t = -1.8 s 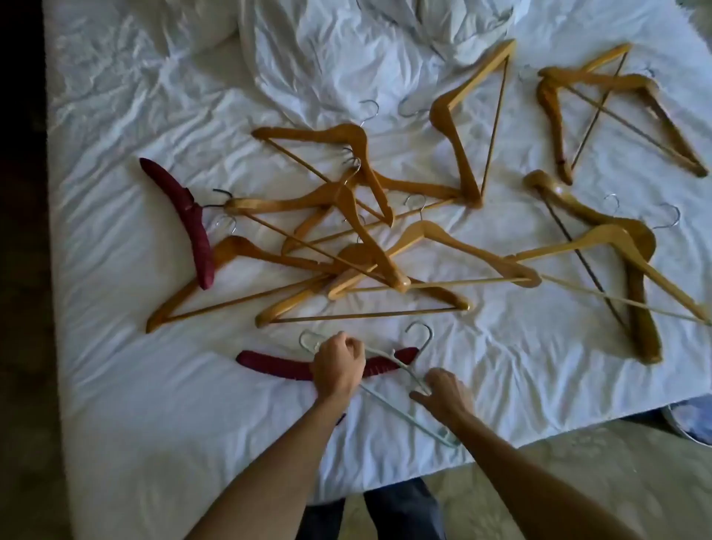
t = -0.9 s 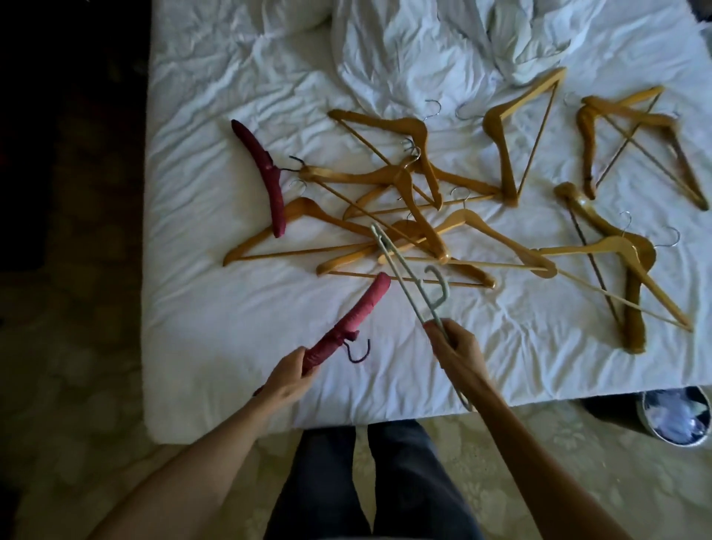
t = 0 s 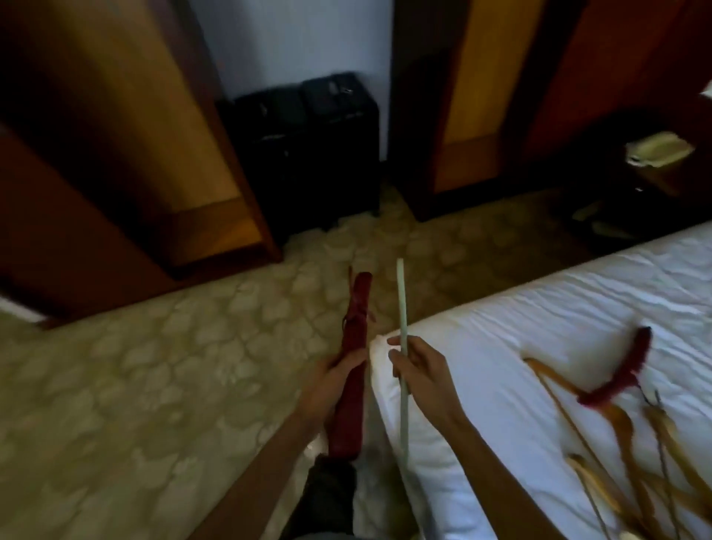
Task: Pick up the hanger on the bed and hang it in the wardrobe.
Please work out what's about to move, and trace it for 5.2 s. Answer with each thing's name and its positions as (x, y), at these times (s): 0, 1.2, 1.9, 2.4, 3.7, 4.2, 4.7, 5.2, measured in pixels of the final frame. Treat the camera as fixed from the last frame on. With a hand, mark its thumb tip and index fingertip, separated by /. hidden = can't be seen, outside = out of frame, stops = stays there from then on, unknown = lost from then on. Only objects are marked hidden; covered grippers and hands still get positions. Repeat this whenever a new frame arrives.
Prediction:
pale green plastic hanger: (403, 351) (111, 24) outside outside hidden hidden hidden hidden
red padded hanger: (353, 351) (76, 22) outside outside hidden hidden hidden hidden
left hand: (364, 352)/(368, 367) (85, 16)/(101, 40) outside outside (169, 126)/(176, 126) (196, 200)/(198, 201) (203, 291)/(198, 292) (266, 323)/(259, 323)
right hand: (393, 352)/(388, 352) (99, 23)/(100, 23) outside outside (180, 130)/(182, 135) (188, 206)/(186, 211) (148, 325)/(146, 329) (221, 406)/(216, 403)

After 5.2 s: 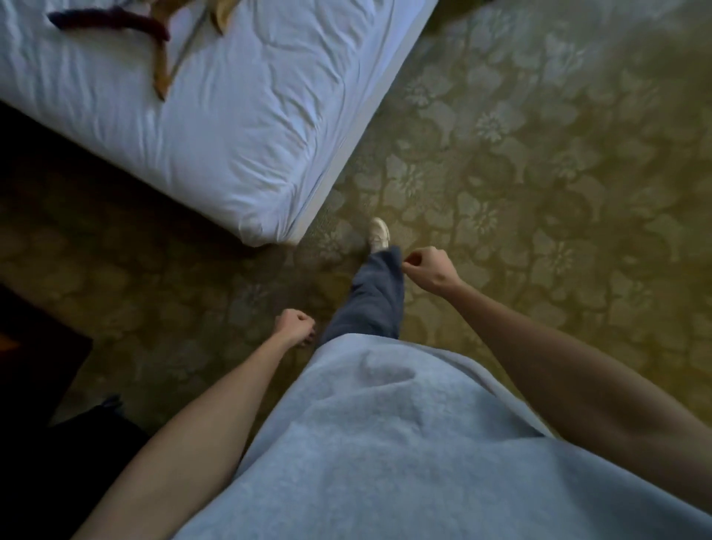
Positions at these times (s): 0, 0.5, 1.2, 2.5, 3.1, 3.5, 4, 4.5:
left hand: (308, 322)/(314, 329) (419, 94)/(424, 102) outside outside outside outside outside outside
right hand: (404, 267)/(406, 275) (518, 141)/(515, 152) outside outside outside outside outside outside

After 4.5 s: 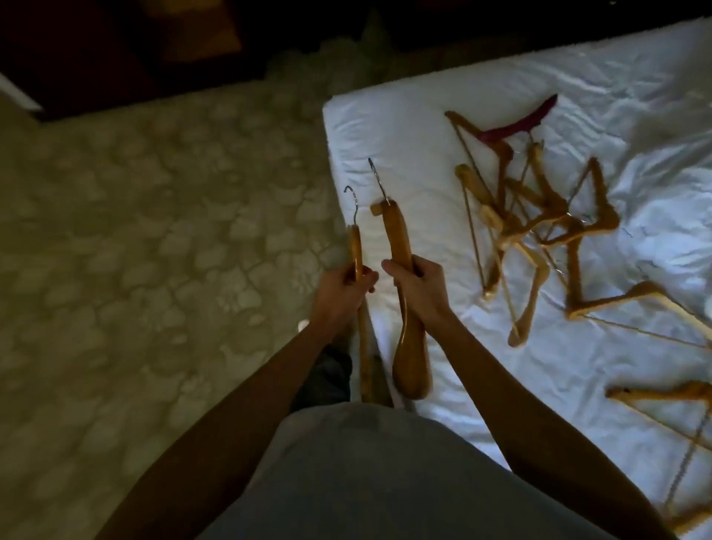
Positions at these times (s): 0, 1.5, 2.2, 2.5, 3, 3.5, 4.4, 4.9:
thin light wooden hanger: (358, 273) outside outside outside outside outside outside outside
wide-shouldered wooden hanger: (400, 256) outside outside outside outside outside outside outside
left hand: (373, 271)/(375, 277) outside outside outside outside outside outside outside
right hand: (384, 263)/(390, 279) outside outside outside outside outside outside outside

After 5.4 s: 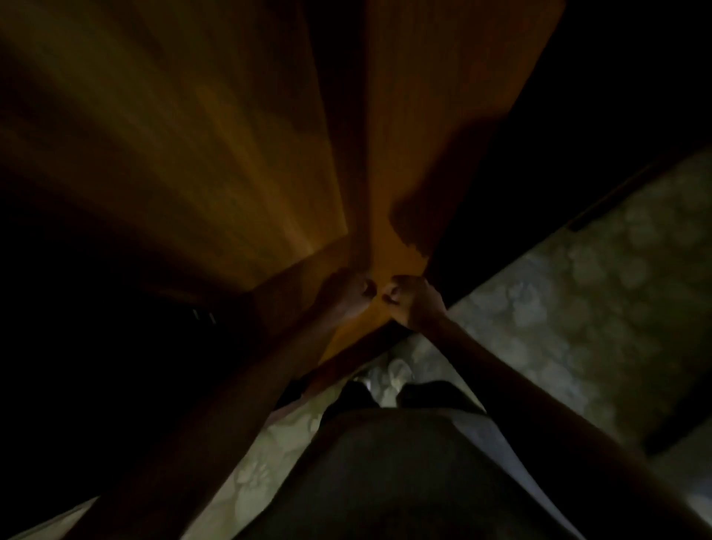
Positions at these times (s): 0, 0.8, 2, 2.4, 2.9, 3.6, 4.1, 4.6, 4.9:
left hand: (375, 289)/(372, 286) (457, 538)/(440, 523) outside outside outside outside outside outside outside
right hand: (380, 297)/(384, 294) outside outside outside outside outside outside outside outside

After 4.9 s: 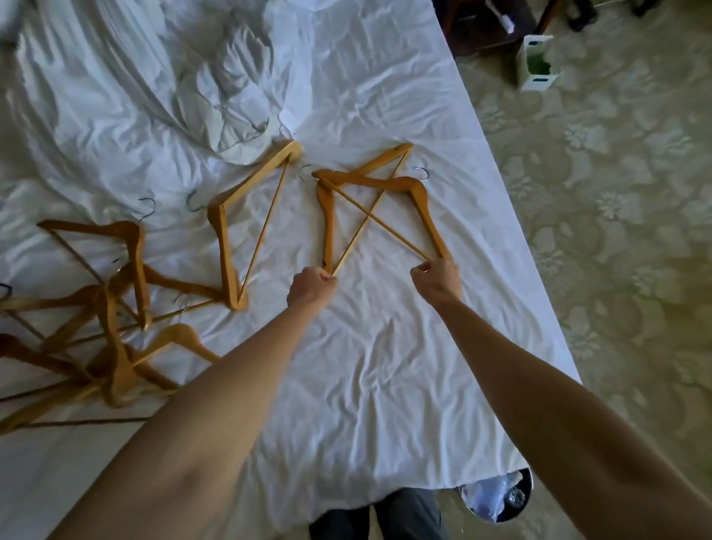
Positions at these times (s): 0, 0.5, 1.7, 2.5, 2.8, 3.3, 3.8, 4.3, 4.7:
brown wooden hanger: (326, 197) (327, 194) (230, 477) outside outside outside hidden hidden hidden
brown wooden hanger: (414, 188) (414, 189) (319, 406) outside outside outside hidden hidden hidden
left hand: (332, 279)/(334, 282) (341, 228)/(323, 226) (270, 498)/(270, 532) outside outside outside unknown
right hand: (420, 272)/(417, 278) (423, 235)/(432, 227) (334, 485)/(339, 501) outside outside outside unknown

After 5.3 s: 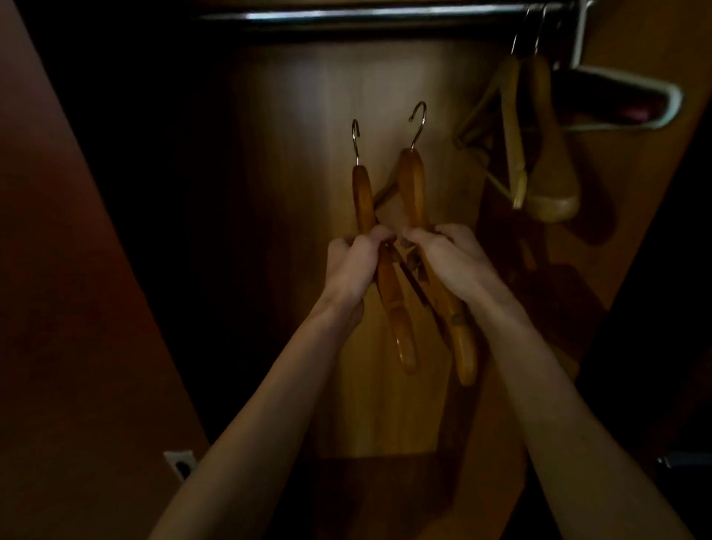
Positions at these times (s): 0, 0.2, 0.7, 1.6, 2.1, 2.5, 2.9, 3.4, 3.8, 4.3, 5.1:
brown wooden hanger: (367, 217) (384, 152) (441, 70) (473, 89) (470, 102) (498, 137) hidden hidden hidden hidden hidden
brown wooden hanger: (415, 206) (431, 143) (484, 74) (499, 91) (496, 107) (516, 138) hidden hidden hidden hidden hidden
left hand: (394, 229)/(391, 246) (409, 169)/(410, 190) (457, 72)/(459, 96) (482, 96)/(482, 117) (482, 114)/(485, 143) (442, 254)/(444, 269) (422, 441)/(425, 462) outside outside outside outside
right hand: (409, 222)/(398, 245) (419, 160)/(410, 185) (467, 84)/(457, 110) (492, 98)/(494, 107) (487, 157)/(496, 148) (451, 284)/(454, 269) (455, 494)/(450, 494) outside outside outside unknown

